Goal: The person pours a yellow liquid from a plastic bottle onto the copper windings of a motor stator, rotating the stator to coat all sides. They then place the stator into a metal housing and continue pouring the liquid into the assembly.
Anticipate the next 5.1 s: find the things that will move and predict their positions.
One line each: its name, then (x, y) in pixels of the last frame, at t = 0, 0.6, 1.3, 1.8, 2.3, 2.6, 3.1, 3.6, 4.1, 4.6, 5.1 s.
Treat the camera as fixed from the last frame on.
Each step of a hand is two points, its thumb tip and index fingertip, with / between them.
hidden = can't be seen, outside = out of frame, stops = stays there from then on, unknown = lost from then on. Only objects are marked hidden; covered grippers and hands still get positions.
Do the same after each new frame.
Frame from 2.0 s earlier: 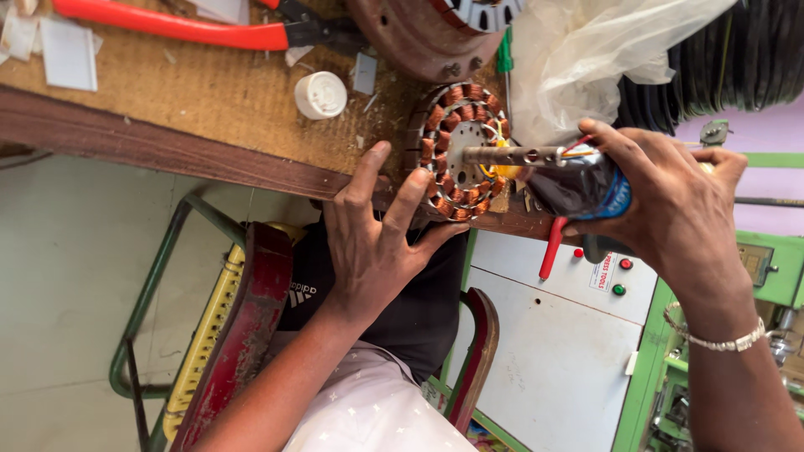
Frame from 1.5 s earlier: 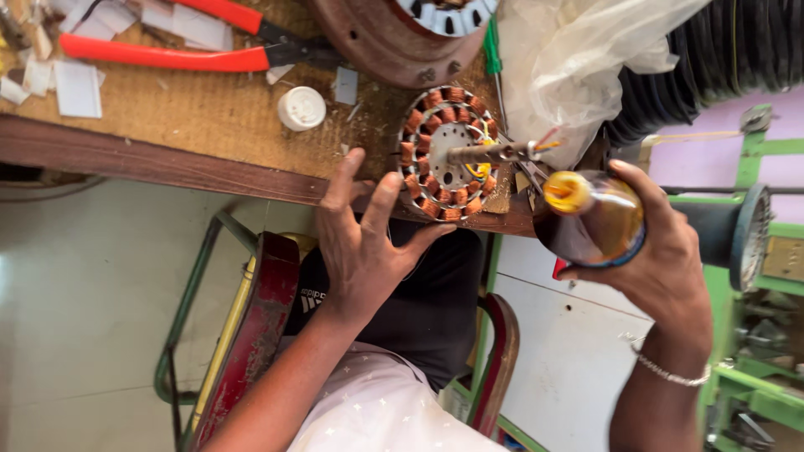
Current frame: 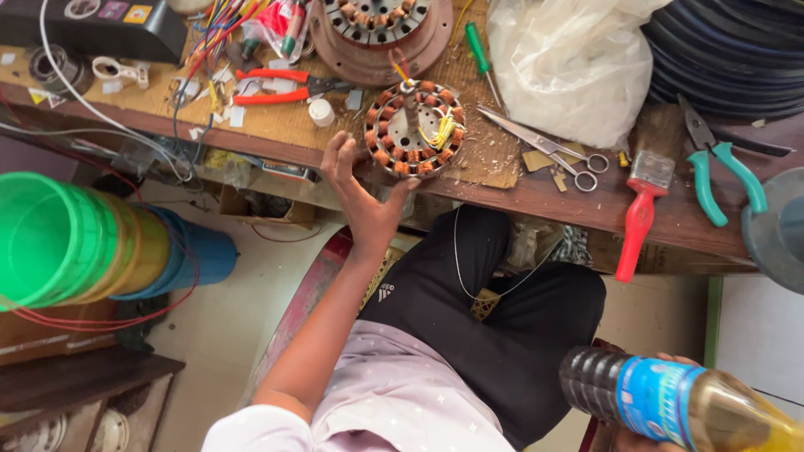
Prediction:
plastic bottle with blue label: (678, 402) (620, 394) (684, 356) (529, 163) (494, 152) (501, 153) (500, 153) (518, 155) (509, 127) (504, 116) (503, 113)
copper-wound stator with shaft and wires: (413, 128) (415, 139) (407, 133) (399, 132) (408, 120) stops
left hand: (421, 178)/(351, 140) (423, 197)/(350, 153) (408, 192)/(343, 156) (410, 188)/(350, 153) (419, 179)/(364, 144) (417, 177)/(364, 141) (419, 180)/(367, 146) (419, 183)/(361, 137) (420, 178)/(366, 136) (418, 177)/(368, 136) (417, 184)/(363, 144)
right hand: (633, 430)/(700, 360) (602, 434)/(659, 358) (595, 346)/(701, 305) (500, 200)/(527, 115) (473, 196)/(486, 106) (483, 201)/(493, 107) (481, 203)/(489, 109) (499, 210)/(509, 114) (494, 179)/(498, 83) (493, 171)/(493, 72) (487, 171)/(496, 69)

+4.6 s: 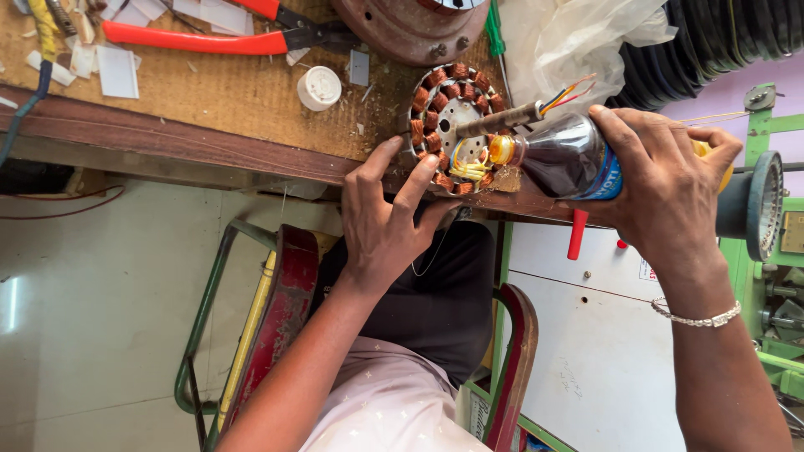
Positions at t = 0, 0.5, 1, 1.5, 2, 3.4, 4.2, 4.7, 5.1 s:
plastic bottle with blue label: (593, 158) (593, 155) (596, 149) (594, 146) (594, 135) (590, 136) (587, 155) (582, 146) (590, 143)
left hand: (454, 199)/(428, 160) (459, 211)/(412, 166) (448, 195)/(431, 176) (462, 208)/(417, 167) (435, 192)/(411, 170) (424, 195)/(409, 177) (434, 201)/(427, 192) (450, 214)/(414, 182) (445, 209)/(413, 183)
right hand: (555, 204)/(598, 110) (551, 204)/(597, 105) (551, 190)/(598, 98) (553, 189)/(599, 96) (555, 183)/(599, 89) (551, 188)/(593, 89) (548, 212)/(589, 108) (545, 199)/(587, 96) (558, 201)/(597, 97)

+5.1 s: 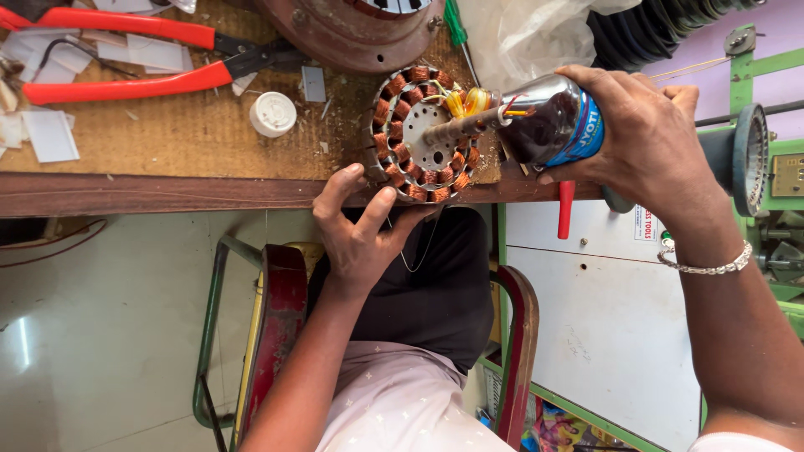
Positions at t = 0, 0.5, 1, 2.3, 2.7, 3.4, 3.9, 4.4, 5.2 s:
plastic bottle with blue label: (568, 122) (564, 115) (561, 114) (551, 94) (581, 147) (532, 140) (607, 141) (565, 147) (580, 92)
copper-wound stator with shaft and wires: (425, 134) (431, 135) (434, 136) (438, 143) (421, 134) (398, 160) stops
left hand: (429, 207)/(390, 190) (425, 207)/(386, 186) (426, 207)/(387, 189) (430, 209)/(392, 190) (424, 208)/(383, 189) (364, 305)/(339, 281) (368, 287)/(354, 274) (506, 265)/(493, 243) (545, 249)/(530, 235)
right hand: (542, 184)/(569, 73) (544, 178)/(564, 71) (541, 180)/(561, 66) (540, 161)/(546, 51) (561, 195)/(593, 91) (564, 138)/(586, 99) (654, 114)/(676, 79) (583, 181)/(674, 111) (582, 127)/(684, 55)

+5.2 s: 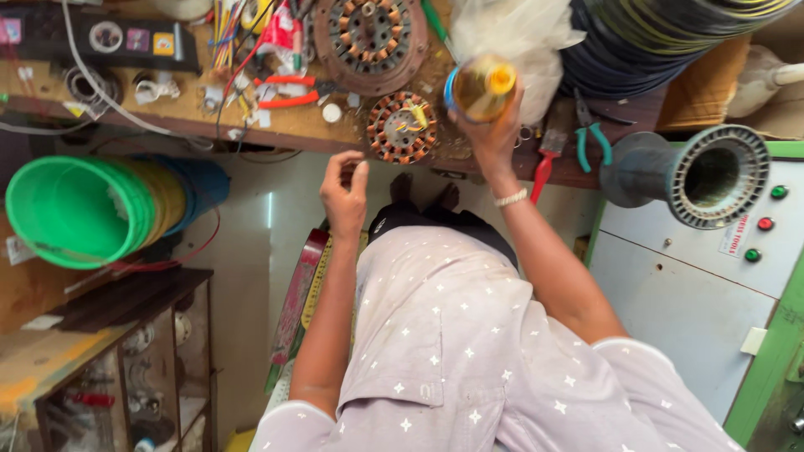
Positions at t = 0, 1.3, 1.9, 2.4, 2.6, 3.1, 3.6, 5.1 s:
plastic bottle with blue label: (480, 90) (420, 37) (420, 37) (420, 37) (420, 37) (420, 37) (420, 37) outside
copper-wound stator with shaft and wires: (402, 127) (376, 122) (361, 168) (482, 162) (528, 181) (518, 136) (431, 146) (442, 151)
grey spool-shaped metal housing: (685, 173) (677, 184) (480, 154) (416, 121) (416, 121) (416, 121) (416, 121) (440, 149)
left hand: (361, 163)/(359, 156) (404, 125)/(396, 113) (345, 172)/(339, 155) (423, 132)/(438, 122) (471, 147)/(486, 141) (277, 126)/(284, 93) (162, 183)/(169, 149) (429, 161)/(413, 130)
right hand: (449, 113)/(509, 71) (726, 214)/(721, 201) (512, 164)/(512, 151) (560, 243)/(594, 145) (560, 276)/(613, 146) (465, 207)/(567, 95) (401, 201)/(392, 101) (471, 52)/outside

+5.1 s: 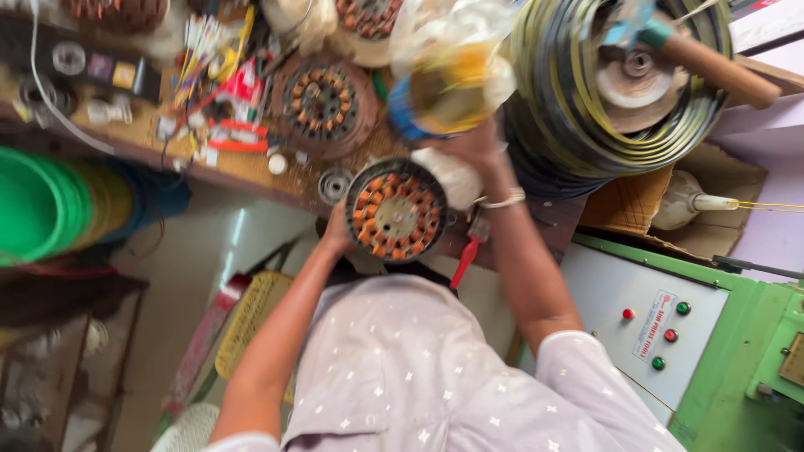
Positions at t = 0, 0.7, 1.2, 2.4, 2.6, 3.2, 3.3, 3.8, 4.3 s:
plastic bottle with blue label: (442, 94) (584, 226) (542, 280) (510, 320) (519, 329) (524, 344) (519, 343) (510, 348) (550, 357)
copper-wound stator with shaft and wires: (396, 215) (373, 195) (413, 193) (408, 194) (415, 196) (412, 197) (403, 193) (401, 192) (439, 192)
grey spool-shaped metal housing: (392, 213) (407, 197) stops
left hand: (381, 221)/(374, 191) (332, 194)/(331, 176) (411, 243)/(449, 169) (430, 182)/(449, 171) (430, 185)/(460, 184) (445, 199)/(485, 220) (442, 197)/(474, 215) (430, 201)/(448, 216) (426, 152)/(422, 104)
right hand: (423, 145)/(450, 77) (514, 257)/(600, 210) (491, 301)/(564, 267) (484, 335)/(545, 325) (492, 340)/(549, 331) (504, 352)/(546, 343) (501, 352)/(543, 348) (492, 353)/(538, 351) (518, 373)/(567, 350)

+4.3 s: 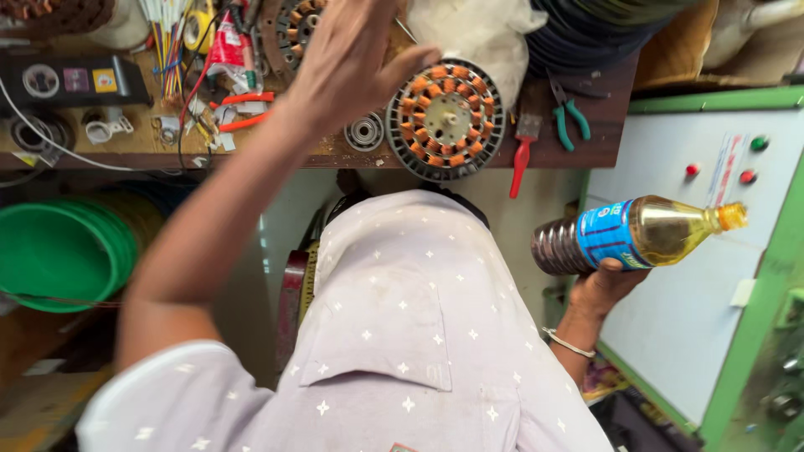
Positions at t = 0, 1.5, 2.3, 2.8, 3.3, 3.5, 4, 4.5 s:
plastic bottle with blue label: (631, 236) (517, 78) (477, 61) (495, 58) (519, 78) (524, 85) (525, 114) (520, 135)
left hand: (419, 61)/outside (293, 181)/(294, 163) (287, 206)/(281, 189) (279, 199)/(271, 182) (283, 195)/(278, 180) (284, 195)/(280, 180) (283, 194)/(280, 181) (281, 182)/(279, 177)
right hand: (608, 267)/(651, 222) (509, 117)/(519, 30) (487, 107)/(461, 26) (503, 108)/(484, 17) (518, 124)/(515, 33) (521, 133)/(523, 40) (522, 161)/(523, 70) (514, 176)/(520, 93)

